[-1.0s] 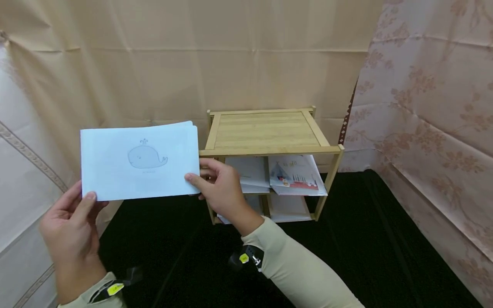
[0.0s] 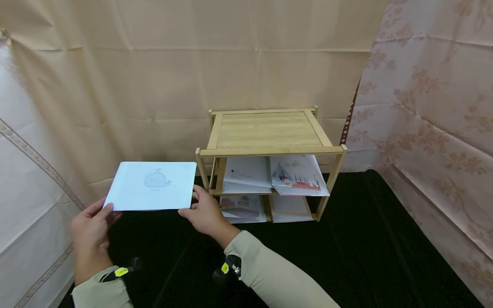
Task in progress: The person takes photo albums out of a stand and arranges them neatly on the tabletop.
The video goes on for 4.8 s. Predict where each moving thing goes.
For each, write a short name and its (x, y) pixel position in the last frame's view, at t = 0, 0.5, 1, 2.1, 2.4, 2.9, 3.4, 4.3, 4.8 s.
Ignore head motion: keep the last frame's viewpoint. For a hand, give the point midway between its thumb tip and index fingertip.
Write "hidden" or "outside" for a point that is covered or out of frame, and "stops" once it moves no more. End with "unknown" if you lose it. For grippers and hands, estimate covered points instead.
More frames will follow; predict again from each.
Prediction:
light blue whale photo albums: (152, 185) (160, 195) (166, 202) (169, 207) stops
left hand: (115, 200) (123, 211) (131, 216) (134, 218) (135, 215) (140, 197) (173, 183) (222, 185) (229, 187)
right hand: (182, 198) (185, 208) (189, 215) (191, 221) (196, 220) (201, 216) (226, 208) (255, 202) (258, 199)

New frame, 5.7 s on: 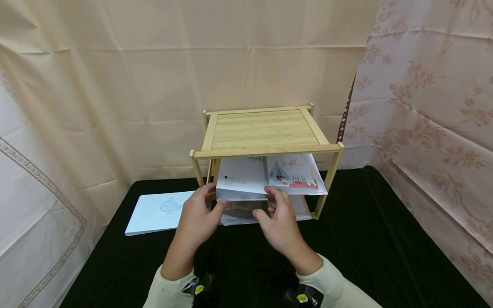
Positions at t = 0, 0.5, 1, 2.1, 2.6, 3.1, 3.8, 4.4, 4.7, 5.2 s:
white photo albums with black lettering: (242, 175) (240, 181) (239, 187) (242, 203) (241, 215) (225, 232) (182, 253) (151, 263) (145, 265) (140, 267)
left hand: (223, 190) (216, 193) (214, 194) (221, 197) (216, 209) (203, 226) (158, 249) (127, 261) (118, 267) (111, 270)
right hand: (260, 198) (263, 200) (264, 202) (266, 199) (263, 212) (250, 230) (205, 248) (176, 257) (167, 265) (160, 270)

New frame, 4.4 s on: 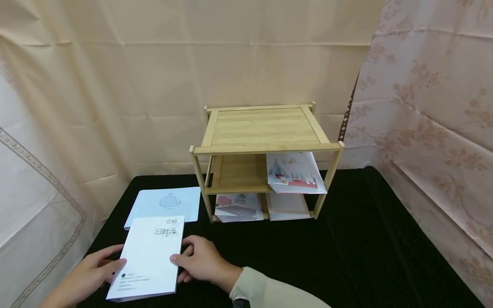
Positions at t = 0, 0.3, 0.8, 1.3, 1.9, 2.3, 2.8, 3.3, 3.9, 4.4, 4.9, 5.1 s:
white photo albums with black lettering: (149, 257) (143, 258) (138, 260) (137, 261) (142, 257) stops
left hand: (126, 255) (117, 261) (110, 264) (111, 264) (130, 241) (167, 215) (212, 190) (237, 181) (250, 176) (265, 183) (274, 188) (276, 189)
right hand: (174, 252) (165, 260) (158, 265) (161, 263) (172, 258) (191, 248) (231, 223) (280, 199) (317, 179) (322, 181) stops

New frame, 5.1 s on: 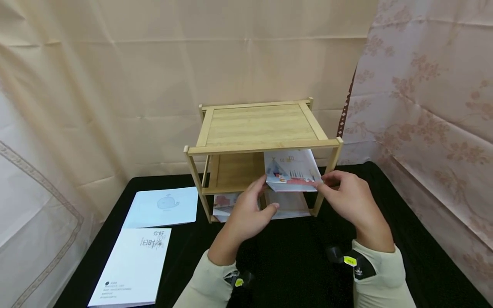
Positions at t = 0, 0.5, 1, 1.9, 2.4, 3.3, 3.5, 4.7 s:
photo albums with teepee illustration: (292, 169) (293, 169) (294, 171) (295, 183) (295, 186) (284, 193) (281, 196) (240, 233)
left hand: (273, 188) (275, 190) (278, 190) (272, 190) (271, 197) (257, 204) (254, 207) (215, 235)
right hand: (320, 182) (319, 182) (317, 179) (313, 183) (312, 184) (300, 191) (297, 193) (257, 230)

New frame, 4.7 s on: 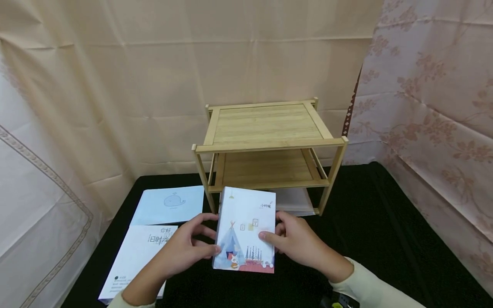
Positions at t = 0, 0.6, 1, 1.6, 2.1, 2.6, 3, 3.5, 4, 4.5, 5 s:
photo albums with teepee illustration: (246, 230) (228, 243) (218, 250) (204, 254) (199, 255) stops
left hand: (221, 232) (204, 244) (195, 250) (183, 255) (179, 257) (178, 260) (179, 260) (179, 255) (190, 234) (214, 203) (231, 200)
right hand: (263, 228) (245, 244) (235, 250) (221, 255) (217, 257) (216, 259) (217, 258) (219, 256) (225, 252) (239, 227) (248, 214)

